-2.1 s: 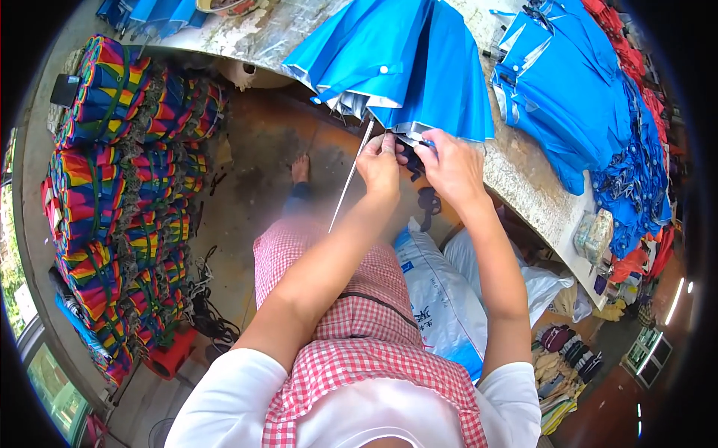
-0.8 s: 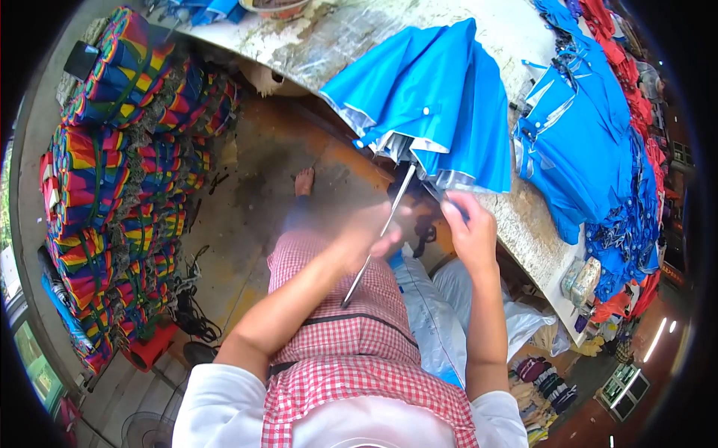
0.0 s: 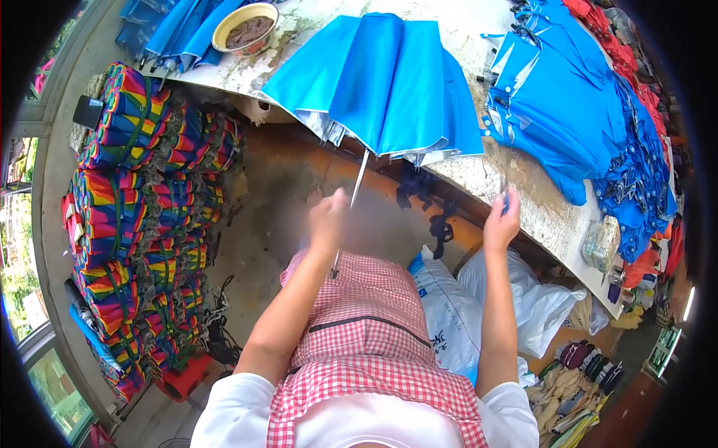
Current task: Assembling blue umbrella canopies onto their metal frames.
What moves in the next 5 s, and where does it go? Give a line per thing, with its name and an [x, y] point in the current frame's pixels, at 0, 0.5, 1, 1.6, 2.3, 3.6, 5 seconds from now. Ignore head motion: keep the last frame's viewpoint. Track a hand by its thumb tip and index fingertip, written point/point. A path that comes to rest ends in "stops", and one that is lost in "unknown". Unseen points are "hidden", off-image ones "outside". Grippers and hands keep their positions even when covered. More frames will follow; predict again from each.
blue folding umbrella: [376, 84] [393, 75] outside outside outside hidden hidden
blue folding umbrella: hidden hidden hidden hidden outside hidden [377, 90]
blue-handled thread snips: [505, 197] [524, 187] stops
left hand: [344, 199]/[345, 198] [332, 143]/[300, 127] outside outside outside unknown
right hand: [501, 197]/[510, 189] [393, 191]/[386, 181] [477, 154]/[483, 137] outside outside [438, 222]/[390, 160] [367, 248]/[357, 245]

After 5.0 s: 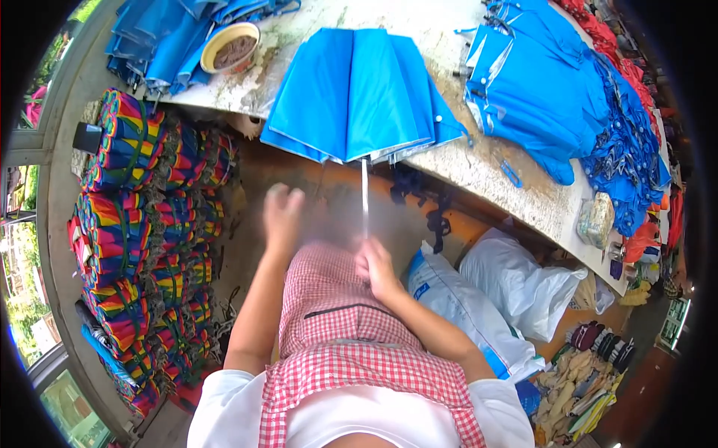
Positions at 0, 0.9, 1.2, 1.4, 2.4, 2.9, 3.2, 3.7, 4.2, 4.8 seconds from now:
blue folding umbrella: [361, 95] outside [238, 42] [232, 48] [188, 56] [188, 56] [188, 56] hidden hidden hidden
blue folding umbrella: hidden hidden hidden hidden [565, 92] outside outside outside hidden [399, 18]
left hand: [298, 194]/[285, 186] outside outside outside [316, 62]/[308, 47] outside outside outside unknown
right hand: [362, 243]/[353, 241] [419, 125]/[421, 116] unknown

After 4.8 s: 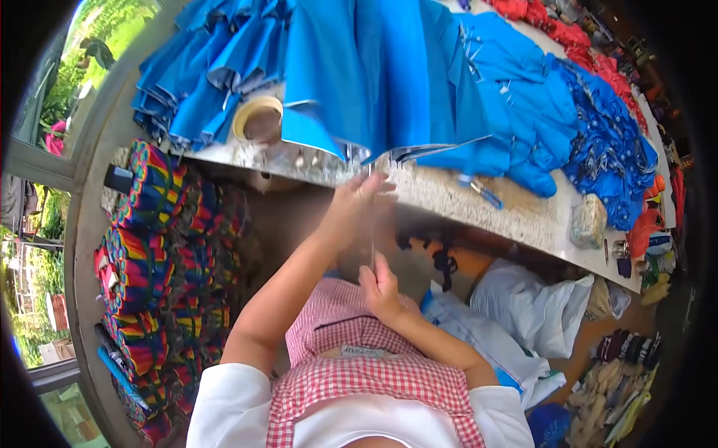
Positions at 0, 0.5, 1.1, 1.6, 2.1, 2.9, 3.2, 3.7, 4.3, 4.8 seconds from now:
blue folding umbrella: [376, 78] [360, 151] [361, 159] [363, 160] [364, 164] [361, 169] [361, 169] [356, 172] [355, 161] [342, 146]
blue-handled thread snips: [485, 194] [481, 196] [480, 206] [404, 204] [403, 205] [404, 202] [407, 201] [408, 203] [341, 204] [493, 215]
left hand: [375, 179]/[383, 182] [342, 255]/[346, 254] [396, 219]/[381, 210] [397, 219]/[394, 217] [404, 216]/[405, 217] [401, 211]/[404, 214] [399, 216]/[401, 220] [396, 218]/[399, 221] [338, 208]/[340, 207] [356, 247]/[364, 244]
right hand: [365, 266]/[364, 248] [474, 210]/[479, 201] [480, 214]/[476, 207] [415, 210]/[409, 197] [414, 208]/[407, 196] [413, 204]/[408, 196] [414, 201]/[412, 195] [408, 204]/[405, 197] [342, 204]/[345, 200] [483, 213]/[488, 206]

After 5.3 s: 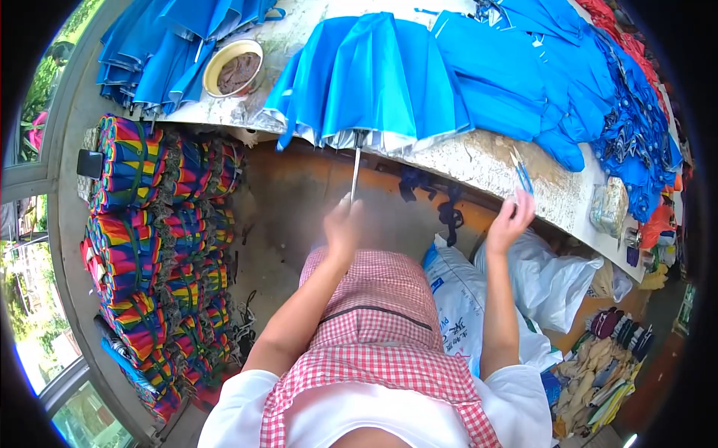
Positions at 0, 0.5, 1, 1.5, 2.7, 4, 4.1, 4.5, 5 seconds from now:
blue folding umbrella: [368, 81] [347, 51] outside [207, 44] [148, 5] hidden hidden hidden hidden
blue folding umbrella: hidden hidden hidden hidden [389, 26] hidden hidden hidden [368, 91]
left hand: [358, 206]/[353, 197] [292, 67]/[265, 64] outside [192, 52]/[184, 39] [326, 14]/[387, 8] outside unknown
right hand: [506, 198]/[513, 189] [379, 204]/[371, 188] [394, 128]/[396, 109] [240, 95]/[240, 86] [492, 134]/[492, 128] [400, 148]/[384, 100] [397, 153]/[380, 90] [395, 277]/[398, 205] [356, 256]/[359, 246]

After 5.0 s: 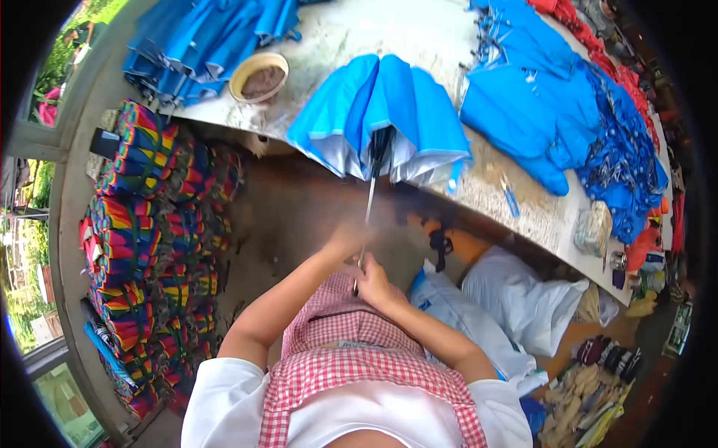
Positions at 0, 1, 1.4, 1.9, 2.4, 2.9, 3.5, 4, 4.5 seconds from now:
blue folding umbrella: [379, 118] [381, 133] [376, 134] [372, 136] [365, 111] [369, 116] [377, 125] [373, 128] [373, 136]
blue-handled thread snips: [510, 197] [502, 200] [369, 197] [371, 182] [516, 186] [511, 184] [510, 192] [510, 192] [435, 228]
left hand: [377, 227]/[373, 223] [340, 199]/[343, 203] [343, 201]/[345, 207] [337, 216]/[333, 218] [357, 236]/[364, 230] [361, 226]/[361, 220] [357, 229]/[360, 224] [399, 191]/[394, 186] [391, 205]/[393, 207]
right hand: [353, 267]/[355, 259] [497, 207]/[493, 199] [379, 210]/[381, 193] [390, 192]/[387, 178] [513, 189]/[520, 187] [511, 191]/[519, 186] [400, 199]/[392, 198] [512, 203]/[521, 197] [440, 241]/[432, 223]

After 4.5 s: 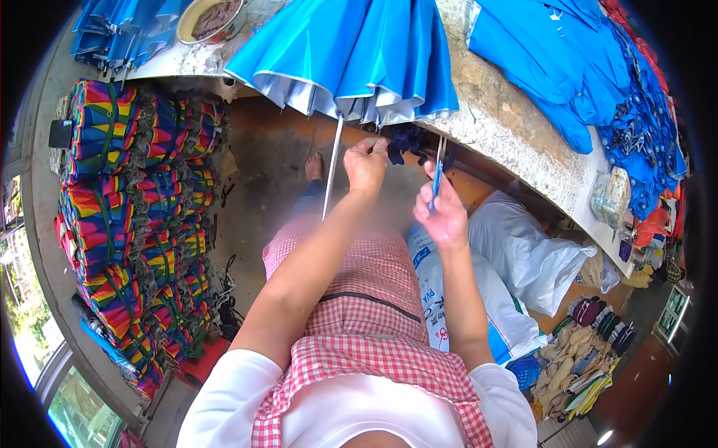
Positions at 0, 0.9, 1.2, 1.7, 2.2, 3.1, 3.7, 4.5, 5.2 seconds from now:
blue folding umbrella: [350, 58] [337, 26] [337, 26] hidden hidden hidden hidden hidden hidden
blue folding umbrella: hidden hidden hidden hidden hidden [534, 24] [534, 24] outside hidden
blue-handled thread snips: [438, 174] [519, 133] [522, 123] stops
left hand: [381, 142]/[383, 145] [272, 213]/[263, 205] [240, 224]/[209, 202] unknown
right hand: [443, 189]/[433, 166] [510, 139]/[520, 126] [383, 179]/[389, 164] [440, 116]/[443, 96] [426, 106]/[430, 99] unknown

